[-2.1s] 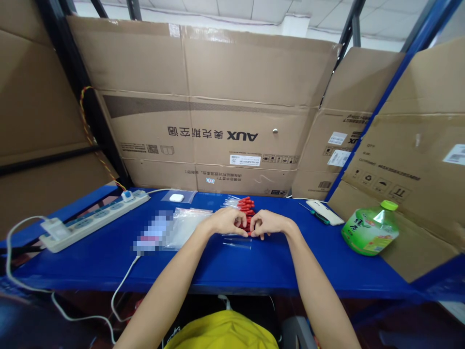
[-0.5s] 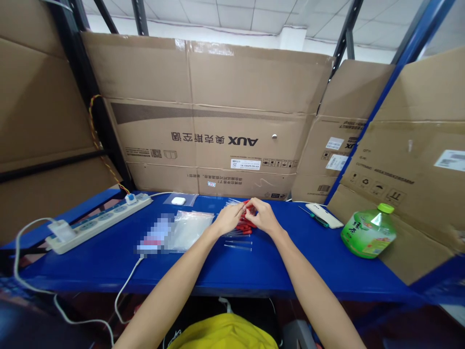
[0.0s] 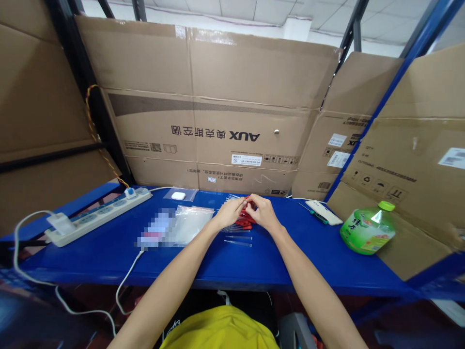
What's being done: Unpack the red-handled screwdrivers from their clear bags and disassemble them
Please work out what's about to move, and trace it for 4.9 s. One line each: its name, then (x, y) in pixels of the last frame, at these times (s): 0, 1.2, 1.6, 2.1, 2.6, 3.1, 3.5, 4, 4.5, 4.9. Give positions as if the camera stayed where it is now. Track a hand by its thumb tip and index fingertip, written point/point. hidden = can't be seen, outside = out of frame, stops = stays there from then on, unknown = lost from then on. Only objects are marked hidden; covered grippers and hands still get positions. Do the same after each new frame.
right hand: (249, 205)/(246, 206) (248, 207)/(245, 206) (247, 208)/(242, 208) (246, 205)/(244, 199) (247, 205)/(243, 203) (248, 203)/(243, 203) (249, 202)/(246, 193) (248, 206)/(246, 204) stops

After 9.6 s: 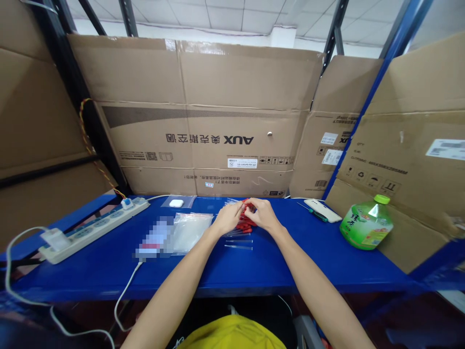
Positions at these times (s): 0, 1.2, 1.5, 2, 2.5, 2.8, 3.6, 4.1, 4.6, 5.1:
right hand: (248, 210)/(242, 207) (247, 210)/(245, 209) (247, 210)/(245, 208) (249, 207)/(245, 209) (247, 207)/(245, 204) (247, 210)/(245, 207) (251, 206)/(248, 207) (253, 198)/(249, 198) (256, 196)/(251, 196) (250, 198)/(247, 194)

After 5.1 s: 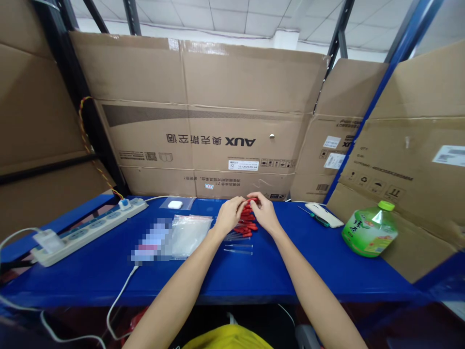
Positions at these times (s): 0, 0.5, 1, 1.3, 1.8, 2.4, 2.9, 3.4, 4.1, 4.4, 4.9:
red cap handle: (250, 200) (247, 208) (246, 207) (248, 205) (264, 208) (267, 221) (263, 219) hidden hidden hidden hidden
clear thin shaft tube: (240, 204) (239, 210) (239, 209) (241, 208) (242, 228) (245, 256) stops
red cap handle: hidden hidden hidden hidden hidden hidden hidden hidden (248, 218) (247, 206) (247, 207)
clear thin shaft tube: hidden hidden hidden hidden hidden hidden hidden hidden (236, 220) (237, 209) (237, 210)
left hand: (247, 203)/(248, 207) (243, 211)/(244, 213) (244, 209)/(242, 212) (245, 206)/(244, 211) (250, 230)/(249, 230) (251, 269)/(249, 260) (239, 232)/(239, 231) (237, 235)/(238, 234) (245, 222)/(243, 223) (244, 211)/(245, 214) (245, 213)/(248, 214)
right hand: (251, 201)/(248, 197) (247, 212)/(245, 213) (248, 209)/(243, 210) (255, 205)/(249, 208) (265, 208)/(265, 208) (268, 226)/(270, 225) (265, 217)/(268, 218) (251, 234)/(252, 233) (256, 223)/(253, 221) (251, 213)/(247, 206) (249, 214)/(245, 213)

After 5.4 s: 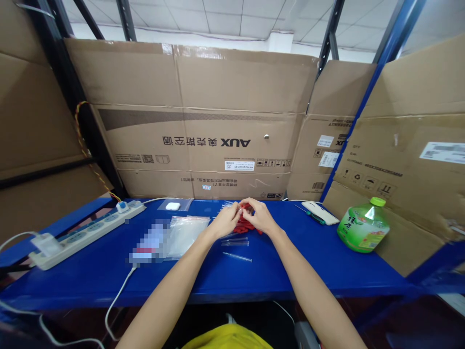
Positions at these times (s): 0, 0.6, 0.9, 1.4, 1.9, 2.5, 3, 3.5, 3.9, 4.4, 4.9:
red cap handle: (243, 205) (244, 205) (243, 206) (243, 205) (243, 206) (248, 204) (287, 188) (258, 219) (257, 219) hidden hidden
clear thin shaft tube: (234, 208) (234, 208) (233, 208) (234, 207) (234, 209) (238, 208) (234, 208) (238, 245) (236, 250) stops
left hand: (242, 210)/(243, 214) (242, 210)/(243, 216) (243, 210)/(244, 215) (241, 208)/(241, 213) (243, 209)/(242, 216) (247, 207)/(244, 216) (245, 206)/(242, 215) (247, 253)/(246, 245) (242, 239)/(240, 234) (231, 230)/(232, 228) (231, 229)/(233, 227)
right hand: (245, 212)/(239, 207) (245, 212)/(240, 210) (246, 211)/(240, 211) (245, 210)/(240, 205) (246, 210)/(241, 209) (250, 205)/(247, 206) (287, 189)/(285, 184) (261, 223)/(260, 222) (256, 227)/(261, 225) (262, 231)/(263, 229) (262, 225)/(261, 226)

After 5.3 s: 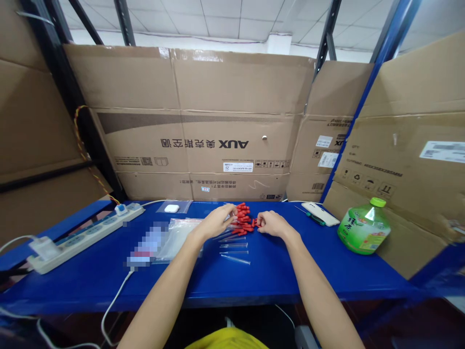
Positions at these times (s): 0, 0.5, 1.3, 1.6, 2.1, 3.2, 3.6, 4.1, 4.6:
right hand: (262, 231)/(259, 227) (259, 221)/(257, 218) (243, 218)/(239, 215) (244, 216)/(239, 216) (242, 215)/(239, 212) (244, 216)/(240, 217) (247, 213)/(241, 209) (244, 217)/(241, 212) (244, 218)/(241, 218)

